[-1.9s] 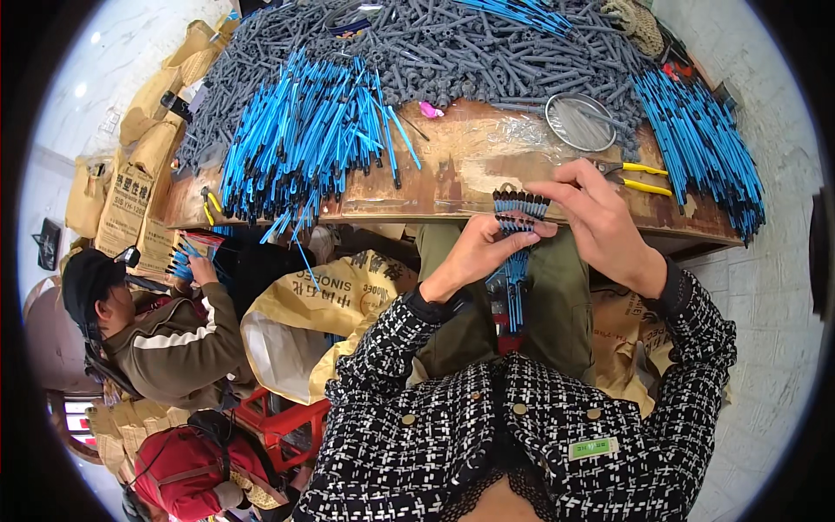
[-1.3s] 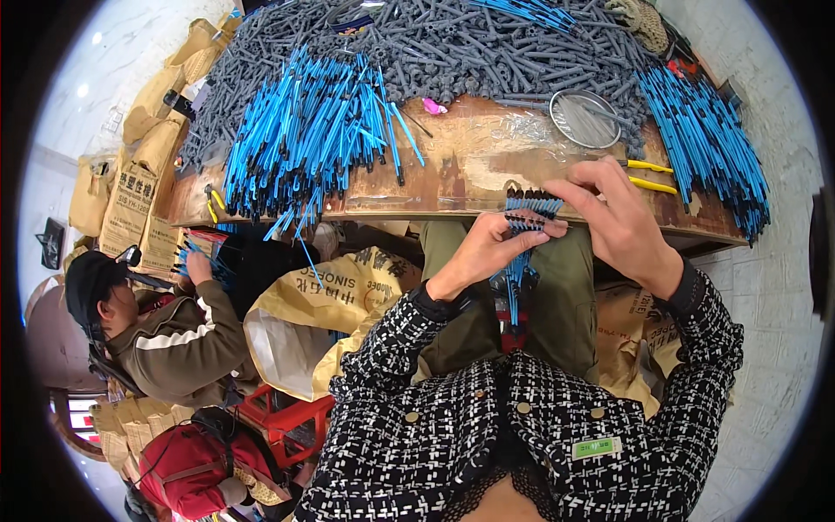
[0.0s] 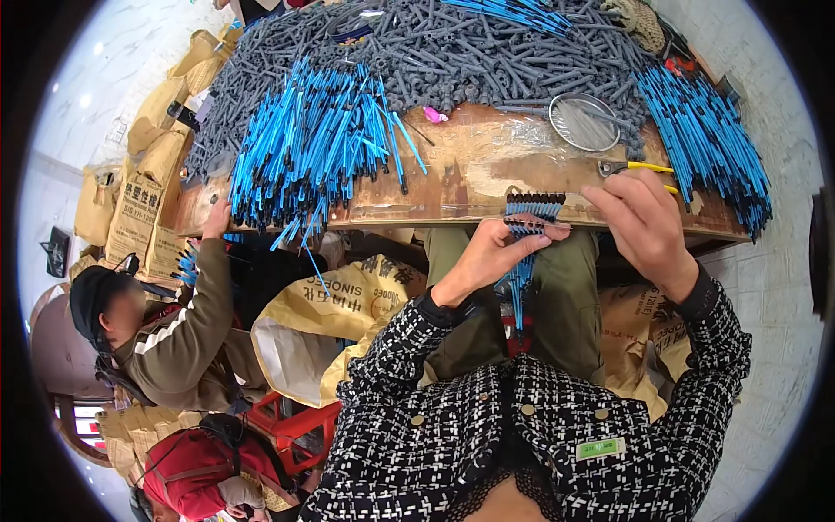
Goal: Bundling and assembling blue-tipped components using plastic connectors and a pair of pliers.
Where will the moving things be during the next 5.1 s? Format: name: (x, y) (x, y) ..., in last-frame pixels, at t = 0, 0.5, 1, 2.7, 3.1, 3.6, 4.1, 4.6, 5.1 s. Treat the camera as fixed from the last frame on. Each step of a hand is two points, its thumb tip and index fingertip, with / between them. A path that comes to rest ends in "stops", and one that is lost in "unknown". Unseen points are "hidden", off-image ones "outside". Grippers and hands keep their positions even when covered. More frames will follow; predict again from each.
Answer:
bundle of blue ribs with black tips: (526, 248) (529, 267) (504, 220) (500, 254) (502, 272) (496, 252) stops
thin metal wire: (570, 194) hidden hidden (519, 201) (530, 254) (502, 249) (508, 245) (518, 250) (518, 245)
left hand: (546, 238)/(557, 235) (546, 247)/(559, 233) (519, 168)/(519, 132) (509, 238)/(505, 194) (511, 243)/(528, 209) (501, 238)/(519, 202) (503, 241)/(520, 203) stops
right hand: (607, 207)/(596, 190) (585, 187)/(570, 159) (561, 257)/(497, 270) (492, 221)/(483, 212) (506, 261)/(495, 246) (572, 137)/(572, 132) (586, 117)/(590, 123) (543, 178)/(527, 164) (537, 173)/(521, 161)

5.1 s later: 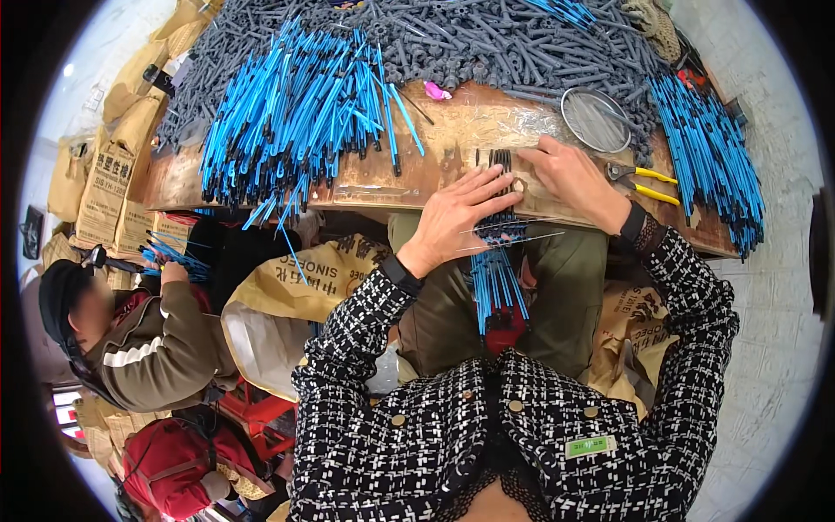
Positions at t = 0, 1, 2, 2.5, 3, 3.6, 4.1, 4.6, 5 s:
thin metal wire: (517, 241) (519, 240) (522, 240) (526, 239) (532, 239) (534, 240) stops
right hand: (541, 166)/(524, 152) (534, 165)/(519, 153) (535, 166)/(526, 155) (535, 159)/(529, 150) (526, 157)/(510, 147) (518, 157)/(503, 144) (539, 162)/(534, 146) (542, 156)/(538, 144) (533, 167)/(526, 144)

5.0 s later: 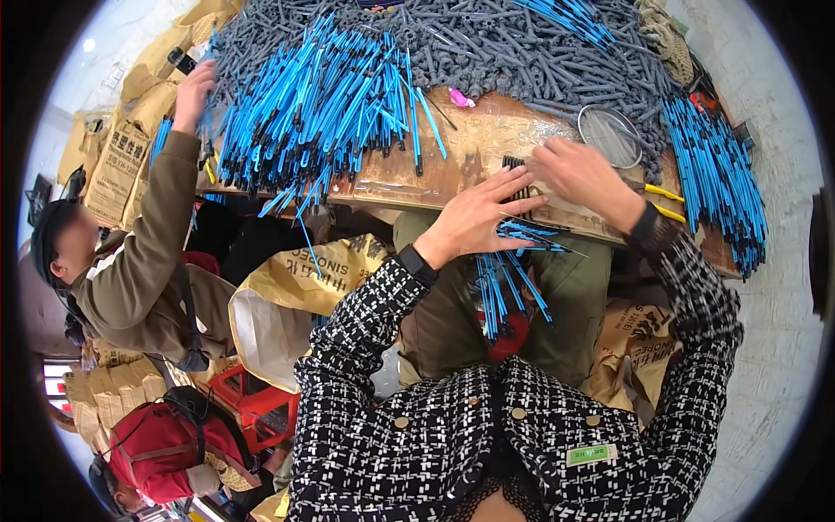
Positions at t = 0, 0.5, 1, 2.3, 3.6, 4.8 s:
bundle of blue ribs with black tips: (513, 244) (518, 252) (543, 263) (543, 256) (532, 254) (527, 254)
grey plastic connector: hidden hidden hidden (493, 175) (512, 171) (507, 168)
left hand: (526, 243)/(547, 196) (529, 237)/(539, 197) (545, 288)/(554, 260) (507, 181)/(500, 160) (491, 168)/(510, 158) (511, 188)/(503, 156)
right hand: (549, 177)/(544, 154) (510, 227)/(511, 193) (532, 252)/(525, 232) (539, 255)/(522, 231) (527, 237)/(513, 223) (524, 228)/(512, 216)

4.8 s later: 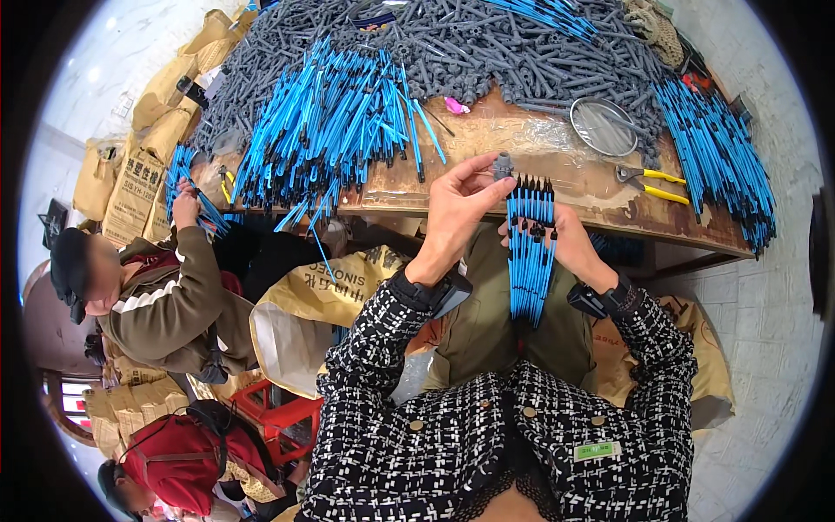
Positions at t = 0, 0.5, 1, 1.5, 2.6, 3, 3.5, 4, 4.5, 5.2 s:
bundle of blue ribs with black tips: (530, 248) (530, 247) (529, 245) (528, 250) (534, 267) (536, 276) (537, 299) (539, 308) (534, 307) (530, 311)
grey plastic connector: (502, 167) (505, 167) (507, 164) (512, 174) (516, 193) (514, 202) (520, 246) stops
left hand: (507, 185)/(498, 156) (509, 183)/(503, 152) (508, 179)/(500, 154) (510, 186)/(506, 164) (502, 204)/(515, 184) (505, 214)/(518, 192) (509, 244)/(532, 223) (529, 269)/(521, 250) (524, 257)/(529, 239) (532, 255)/(530, 233)
right hand: (524, 222)/(513, 213) (520, 225)/(512, 219) (528, 225)/(525, 205) (535, 226)/(527, 208) (530, 245)/(522, 240) (535, 250)/(527, 254) (536, 290)/(528, 286) (531, 297)/(527, 287) (536, 291)/(530, 291) (535, 301)/(526, 302)

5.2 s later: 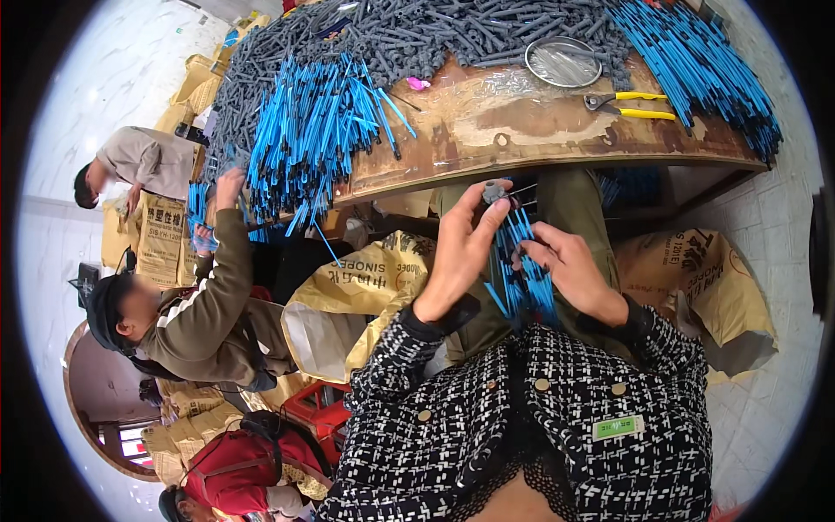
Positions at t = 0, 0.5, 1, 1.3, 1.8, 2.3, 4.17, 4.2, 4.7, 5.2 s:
bundle of blue ribs with black tips: (519, 258) (504, 277) (499, 284) (498, 289) (489, 304) (490, 300) (511, 308) (510, 307) (510, 310) (501, 308)
yellow-handled pliers: (624, 103) (624, 103) (624, 103) (624, 103) (624, 103) (624, 103) (559, 251) (558, 253) (576, 311) (572, 305)
grey plastic connector: (494, 194) (476, 231) (466, 238) (466, 243) (454, 271) (464, 261) (504, 274) (503, 273) (516, 286) (509, 272)
left hand: (503, 200)/(503, 181) (483, 239)/(494, 217) (485, 246)/(467, 238) (484, 251)/(470, 243) (472, 280)/(469, 259) (492, 284)/(485, 260) (524, 284)/(512, 276) (523, 282)/(512, 276) (529, 298)/(528, 273) (541, 306)/(549, 261)
right hand: (523, 248)/(518, 251) (503, 270)/(504, 273) (495, 274)/(495, 276) (495, 279)/(498, 278) (502, 294)/(493, 284) (501, 293)/(494, 285) (587, 235)/(534, 216) (587, 232)/(534, 214) (594, 298)/(572, 255) (579, 349)/(564, 324)

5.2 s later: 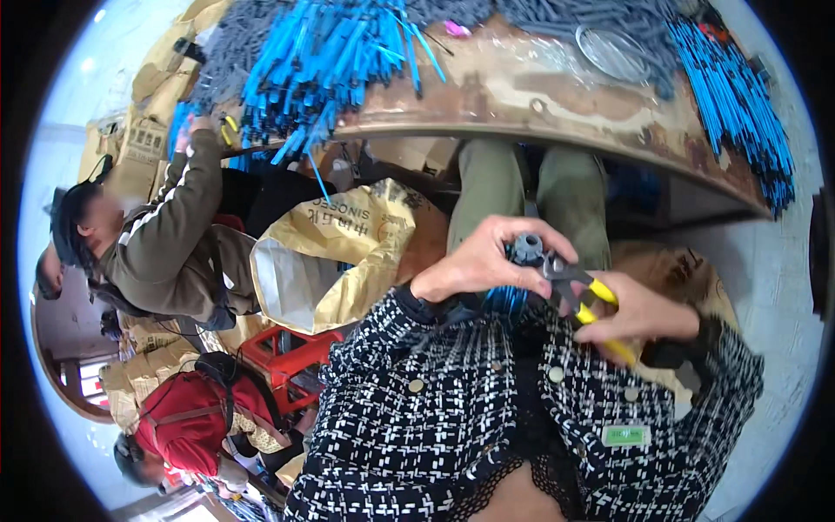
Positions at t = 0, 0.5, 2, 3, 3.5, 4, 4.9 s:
bundle of blue ribs with black tips: (511, 284) (518, 293) (501, 277) (522, 277) (522, 252) stops
yellow-handled pliers: (584, 296) (594, 281) (563, 264) (598, 262) hidden hidden (582, 229)
grey plastic connector: (527, 248) (541, 235) (494, 227) (535, 225) (531, 197) (525, 203) (521, 202)
left hand: (556, 291)/(570, 246) (561, 267)/(574, 227) (529, 250)/(520, 230) (544, 254)/(547, 208) (557, 240)/(567, 202) (550, 235)/(556, 206) (551, 237)/(556, 210)
right hand: (583, 343)/(568, 313) (598, 288)/(589, 254) (565, 283)/(560, 290) (599, 296)/(582, 263) (593, 238)/(585, 218) (596, 279)/(583, 257) (589, 245)/(578, 210)

